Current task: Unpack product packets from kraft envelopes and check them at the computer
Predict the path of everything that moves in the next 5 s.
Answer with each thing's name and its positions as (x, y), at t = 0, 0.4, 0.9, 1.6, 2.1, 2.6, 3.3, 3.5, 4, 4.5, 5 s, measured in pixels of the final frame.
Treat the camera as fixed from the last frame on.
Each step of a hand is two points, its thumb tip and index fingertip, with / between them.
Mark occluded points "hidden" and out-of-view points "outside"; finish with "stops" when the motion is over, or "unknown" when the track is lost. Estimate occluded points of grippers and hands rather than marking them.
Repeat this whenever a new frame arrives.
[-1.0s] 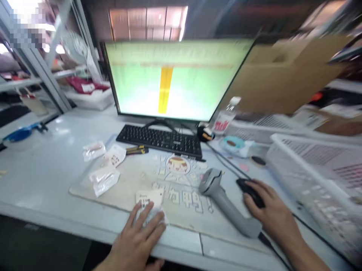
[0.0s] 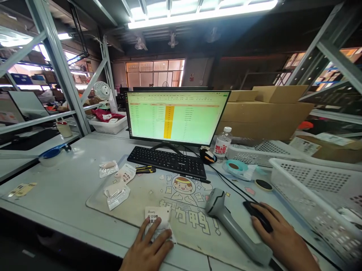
left hand: (168, 255)/(171, 242) (169, 250)/(171, 242) (169, 252)/(172, 243) outside/(172, 243) outside/(170, 245) outside/(171, 247) (167, 251)/(171, 243) (165, 256)/(171, 243) (165, 258)/(168, 236) (191, 180)/(189, 168) (197, 177)/(194, 163)

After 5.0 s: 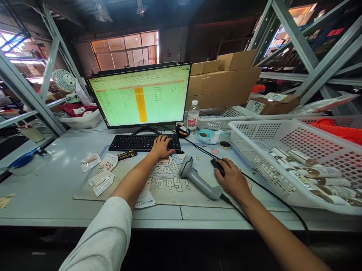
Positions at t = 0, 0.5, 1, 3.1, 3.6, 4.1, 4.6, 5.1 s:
white product packet: (90, 162) (90, 162) (90, 162) (90, 163) (102, 161) (135, 180) (132, 190) (133, 190)
left hand: (174, 150)/(171, 139) (176, 150)/(173, 141) (139, 193)/(139, 181) (94, 168)/(93, 161) (100, 155)/(102, 155) (130, 183)/(133, 176) (139, 217)/(143, 200) (143, 219)/(146, 201)

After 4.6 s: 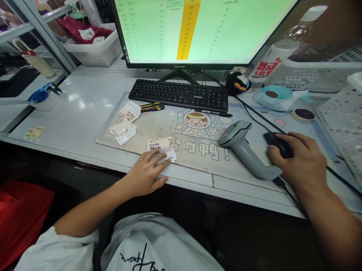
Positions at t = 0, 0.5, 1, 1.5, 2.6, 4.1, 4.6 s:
white product packet: (161, 150) (161, 149) (161, 149) (163, 146) (164, 152) (164, 150) (179, 158)
left hand: (166, 176)/(170, 161) (169, 178)/(173, 162) (171, 178)/(173, 162) (178, 187)/(173, 163) (175, 182)/(172, 160) (173, 180)/(172, 160) (180, 163)/(184, 146)
right hand: (268, 143)/(276, 134) (268, 144)/(276, 134) (268, 144)/(276, 134) (270, 144)/(276, 134) (276, 144)/(275, 133) (280, 142)/(278, 132) (281, 143)/(280, 132)

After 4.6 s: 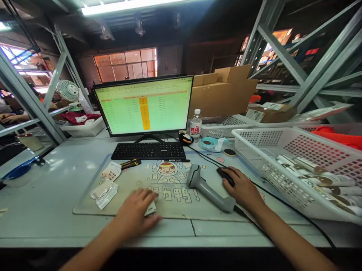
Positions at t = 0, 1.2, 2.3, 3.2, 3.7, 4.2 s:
left hand: (158, 215)/(158, 195) (179, 160)/(173, 163) (157, 183)/(155, 173) unknown

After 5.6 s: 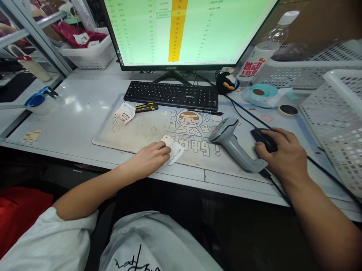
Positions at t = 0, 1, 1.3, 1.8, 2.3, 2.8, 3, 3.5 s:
left hand: (163, 158)/(166, 161) (174, 178)/(173, 161) (178, 181)/(175, 161) (177, 175)/(175, 160) (171, 162)/(174, 160) (178, 171)/(175, 159) (178, 176)/(174, 159) (178, 162)/(179, 146)
right hand: (257, 140)/(260, 130) (257, 142)/(260, 131) (256, 142)/(260, 131) (262, 139)/(261, 130) (262, 139)/(259, 130) (265, 138)/(263, 129) (269, 137)/(266, 128) (268, 138)/(266, 129)

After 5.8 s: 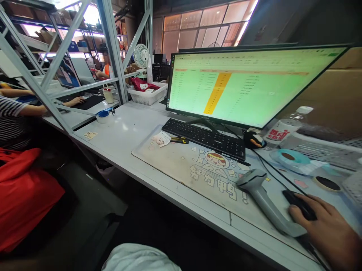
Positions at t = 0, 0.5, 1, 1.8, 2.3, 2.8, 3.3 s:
white product packet: (161, 139) (159, 139) (172, 169) (186, 173) stops
right hand: (285, 201)/(288, 193) (293, 204)/(289, 194) (290, 202)/(288, 194) (283, 201)/(290, 194) (281, 203)/(290, 194) (289, 204)/(289, 196) (291, 205)/(289, 193)

